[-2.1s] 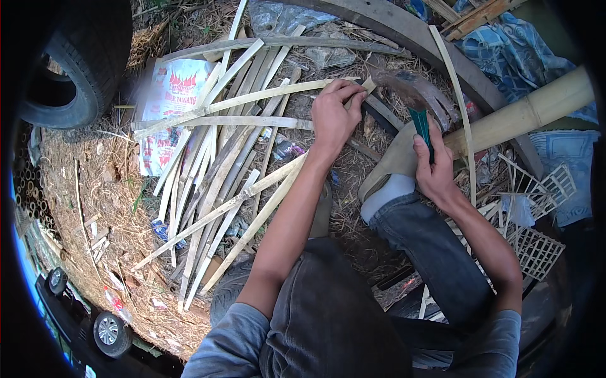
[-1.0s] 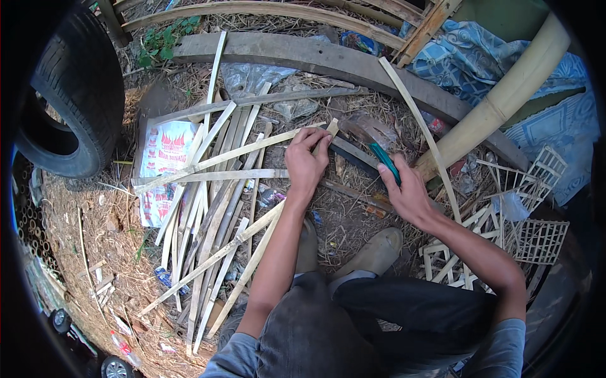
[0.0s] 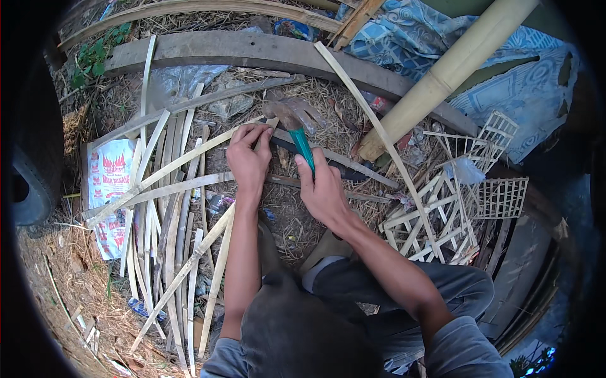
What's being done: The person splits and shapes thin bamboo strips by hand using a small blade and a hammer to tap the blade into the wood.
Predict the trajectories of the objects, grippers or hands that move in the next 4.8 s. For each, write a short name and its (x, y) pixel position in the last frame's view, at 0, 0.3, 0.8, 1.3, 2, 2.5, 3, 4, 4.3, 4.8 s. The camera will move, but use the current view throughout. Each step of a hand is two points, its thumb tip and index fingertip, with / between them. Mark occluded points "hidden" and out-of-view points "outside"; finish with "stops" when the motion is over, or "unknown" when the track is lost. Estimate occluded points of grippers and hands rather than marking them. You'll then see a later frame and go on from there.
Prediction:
claw hammer with green handle: (299, 140) (294, 136) (326, 156) (318, 158) (310, 162) (315, 166) (327, 158) (307, 156) (311, 159) (316, 164)
pale yellow bamboo strip: (272, 124) (275, 126) (284, 121) (282, 119) (279, 120) (280, 117) (283, 117) (283, 116) stops
left hand: (268, 132)/(267, 127) (274, 130)/(272, 125) (279, 132)/(277, 127) (277, 133)/(274, 127) (271, 134)/(271, 127) (276, 133)/(272, 125) (279, 131)/(276, 124) (277, 129)/(274, 123) (279, 131)/(275, 124) (282, 131)/(279, 124)
right hand: (299, 159)/(307, 162) (291, 157)/(298, 161) (317, 174)/(320, 182) (313, 173)/(315, 186) (309, 174)/(314, 176) (305, 173)/(311, 171) (315, 170)/(315, 174) (310, 168)/(314, 168) (307, 174)/(314, 167) (312, 173)/(318, 167)

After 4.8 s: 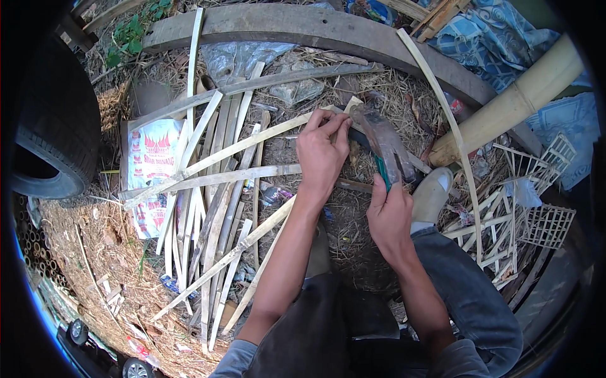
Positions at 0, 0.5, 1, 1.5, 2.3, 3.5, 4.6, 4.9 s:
claw hammer with green handle: (383, 168) (393, 172) (395, 168) (407, 140) (391, 157) (392, 156) (395, 155) (400, 152)
pale yellow bamboo strip: (352, 106) (353, 108) (353, 108) (354, 118) (342, 121) (347, 118) (344, 113) (344, 112)
left hand: (345, 125)/(342, 116) (349, 122)/(347, 113) (349, 122)/(346, 113) (344, 133)/(334, 130) (334, 136)/(327, 135) (341, 133)/(343, 126) (339, 126)/(339, 121) (340, 127)/(340, 119)
right hand: (377, 179)/(383, 171) (380, 180)/(387, 168) (387, 178)/(387, 174) (383, 144)/(402, 155) (378, 161)/(381, 148) (384, 165)/(385, 153) (380, 154)/(387, 158) (379, 155)/(391, 160)

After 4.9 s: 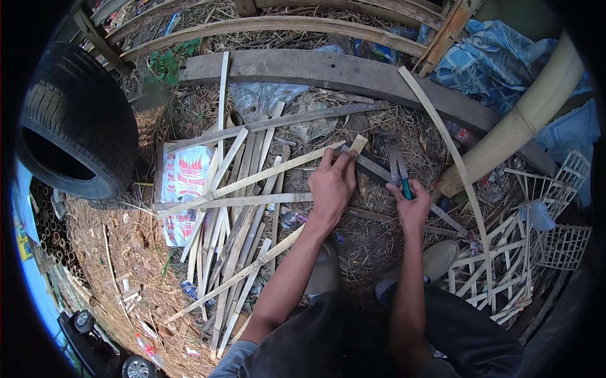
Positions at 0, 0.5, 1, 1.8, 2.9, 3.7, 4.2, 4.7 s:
claw hammer with green handle: (404, 184) (394, 209) (385, 245) stops
pale yellow bamboo strip: (357, 146) (354, 143) (347, 149) (315, 161) (313, 145) (273, 142) (292, 144) (299, 138)
dark machete: (376, 178) (376, 178) (376, 178) (385, 173) (444, 222) stops
grey stone: (313, 123) (313, 123) (313, 123) (313, 123) (313, 123) (313, 127) (317, 141) (332, 152)
left hand: (354, 160)/(353, 153) (349, 157)/(349, 150) (346, 154)/(341, 149) (324, 145)/(317, 141) (308, 149)/(305, 146) (267, 146)/(263, 142) (285, 151)/(281, 146) (292, 143)/(288, 139)
right hand: (391, 185)/(402, 190) (383, 216)/(398, 210) (366, 235)/(371, 223) (385, 192)/(392, 178) (384, 178)/(394, 152) (292, 131)/(331, 122) (293, 153)/(331, 134) (327, 190)/(348, 140)

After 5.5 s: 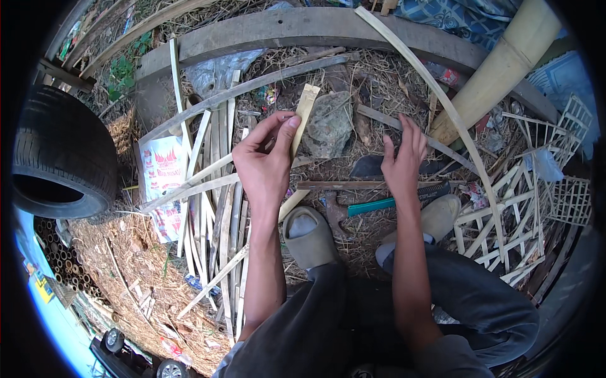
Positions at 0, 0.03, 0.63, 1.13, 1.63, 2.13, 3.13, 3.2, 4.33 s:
pale yellow bamboo strip: (303, 113) (308, 112) (257, 119) (291, 119) (313, 120) (320, 120) (276, 109) (268, 110) (329, 121)
grey bamboo strip: (421, 137) (423, 137) (390, 156) (414, 160) (419, 163) (366, 110) (404, 169) (414, 175) (423, 160)
grey stone: (328, 124) (328, 124) (321, 118) (351, 116) (350, 126) (350, 126) (346, 112) (341, 119) (343, 142)
left hand: (295, 121)/(292, 115) (297, 122)/(294, 116) (248, 127)/(244, 122) (279, 128)/(276, 123) (301, 134)/(298, 128) (312, 132)/(309, 126) (267, 122)/(263, 115) (259, 122)/(255, 116) (321, 136)/(319, 131)
right hand: (384, 136)/(400, 118) (391, 135)/(403, 119) (316, 130)/(354, 109) (341, 139)/(378, 126) (365, 131)/(376, 113) (387, 106)/(397, 116) (332, 143)/(375, 102) (340, 146)/(375, 98) (336, 147)/(359, 120)

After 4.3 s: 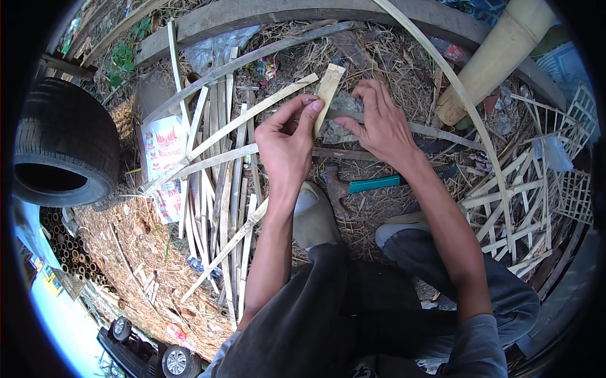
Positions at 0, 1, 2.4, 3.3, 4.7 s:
pale yellow bamboo strip: (327, 92) (339, 108) (307, 77) (314, 112) (308, 148)
grey bamboo strip: (426, 131) (392, 124) (405, 99) (426, 145) (403, 133)
grey stone: (343, 115) (346, 120) (302, 67) stops
left hand: (318, 107)/(317, 103) (332, 120)/(327, 116) (298, 96)/(291, 94) (306, 124)/(302, 121) (319, 117)/(315, 115)
right hand: (335, 120)/(359, 93) (393, 133)/(388, 113) (311, 107)/(315, 44) (366, 141)/(372, 123) (393, 192)/(383, 178)

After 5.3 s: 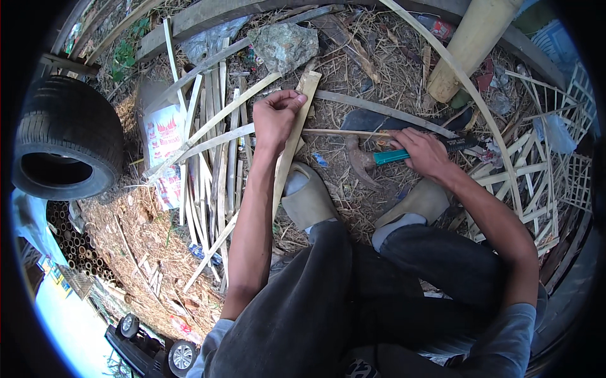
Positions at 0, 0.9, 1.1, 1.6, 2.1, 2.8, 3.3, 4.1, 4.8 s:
claw hammer with green handle: (391, 156) (460, 98) (441, 113) (418, 100) (424, 99) (422, 89) (402, 107) (429, 93) (402, 119)
pale yellow bamboo strip: (294, 128) (324, 102) (327, 95) (328, 93) (329, 97) (330, 97) (312, 91) (293, 91) (278, 90)
grey bamboo strip: (390, 112) (390, 112) (390, 112) (390, 112) (390, 112) (390, 112) (377, 113) (395, 103) (345, 119)
dark brown bamboo strip: (369, 133) (456, 51) (443, 64) (434, 64) stops
left hand: (304, 98)/(300, 97) (317, 112)/(312, 111) (320, 103)/(315, 103) (322, 100)/(317, 101) (320, 105)/(316, 106) (322, 105)/(317, 107) (306, 98)/(304, 100) (280, 97)/(281, 99) (269, 96)/(269, 97)
right hand: (405, 156)/(393, 134) (453, 100)/(468, 106) (425, 126)/(446, 149) (399, 115)/(415, 112) (405, 121)/(421, 115) (403, 112)/(420, 114) (392, 125)/(401, 116) (407, 113)/(414, 103) (399, 135)/(406, 122)

